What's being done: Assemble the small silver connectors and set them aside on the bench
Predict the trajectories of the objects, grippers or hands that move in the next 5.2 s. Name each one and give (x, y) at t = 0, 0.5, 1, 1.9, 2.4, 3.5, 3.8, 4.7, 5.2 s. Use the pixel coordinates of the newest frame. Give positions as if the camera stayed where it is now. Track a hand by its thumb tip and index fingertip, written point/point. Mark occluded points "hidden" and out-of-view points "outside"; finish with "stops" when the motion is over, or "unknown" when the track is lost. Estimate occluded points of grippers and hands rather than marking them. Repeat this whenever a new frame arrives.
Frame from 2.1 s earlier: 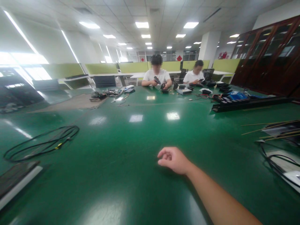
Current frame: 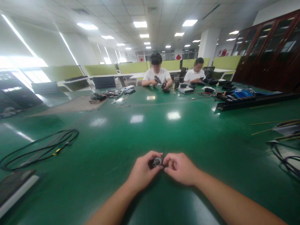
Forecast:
right hand: (167, 170)/(165, 168) (168, 174)/(167, 173) (167, 176)/(166, 173) (169, 167)/(164, 162) (169, 167)/(164, 160) (165, 167)/(163, 164) stops

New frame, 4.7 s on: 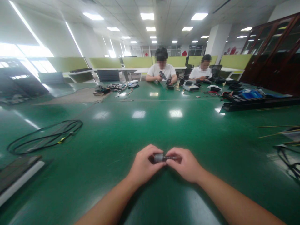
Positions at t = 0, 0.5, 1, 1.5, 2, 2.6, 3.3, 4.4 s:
small silver connector: (161, 157) (161, 157) (161, 157) (161, 156) (160, 155) (159, 154) (157, 153) (154, 149)
left hand: (165, 162)/(163, 155) (165, 162)/(163, 155) (164, 161)/(162, 154) (164, 160)/(162, 154) (163, 159)/(162, 153) (163, 158)/(161, 152) (161, 156)/(159, 149) (159, 152)/(156, 146)
right hand: (168, 161)/(166, 160) (168, 161)/(166, 160) (168, 161)/(167, 159) (168, 161)/(167, 159) (168, 159)/(168, 158) (170, 157)/(169, 157) (170, 156)/(171, 155) (173, 151)/(173, 152)

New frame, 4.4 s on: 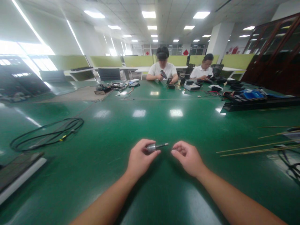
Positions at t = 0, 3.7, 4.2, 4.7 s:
right hand: (173, 150)/(174, 151) (168, 164)/(169, 163) stops

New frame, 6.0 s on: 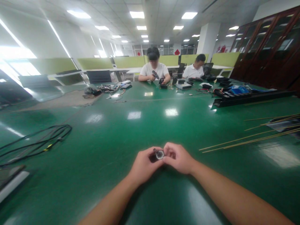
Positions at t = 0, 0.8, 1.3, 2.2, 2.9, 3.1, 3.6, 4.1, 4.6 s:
left hand: (166, 160)/(165, 155) (166, 159)/(163, 154) (162, 154)/(163, 146) (162, 156)/(162, 150) stops
right hand: (164, 160)/(165, 157) (167, 156)/(163, 156) (164, 153)/(161, 152) (166, 157)/(163, 153) (164, 157)/(163, 155) (164, 157)/(164, 155) stops

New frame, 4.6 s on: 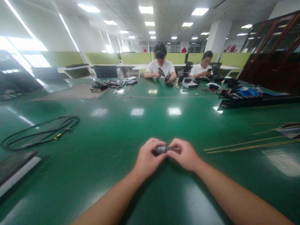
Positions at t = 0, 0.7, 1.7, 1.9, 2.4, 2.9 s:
small silver connector: (164, 149) (162, 148) (160, 146) (160, 146) (159, 145) (152, 138)
left hand: (166, 152)/(166, 147) (165, 151)/(165, 145) (162, 149)/(163, 143) (162, 149)/(162, 143) (161, 148)/(161, 141) (158, 141)/(154, 136)
right hand: (168, 152)/(170, 151) (169, 150)/(171, 150) (170, 148)/(172, 147) (171, 147)/(172, 147) (171, 147)/(173, 146) (176, 140)/(177, 142)

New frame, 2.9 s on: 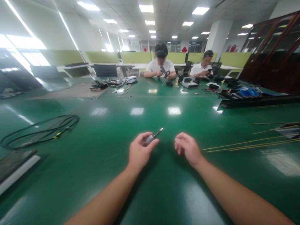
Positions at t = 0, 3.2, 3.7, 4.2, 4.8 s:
small silver connector: hidden hidden hidden (85, 162) (160, 147)
right hand: (175, 139)/(176, 142) (162, 162)/(165, 160) (163, 162)/(165, 160) (163, 163)/(165, 161) (174, 147)/(167, 137)

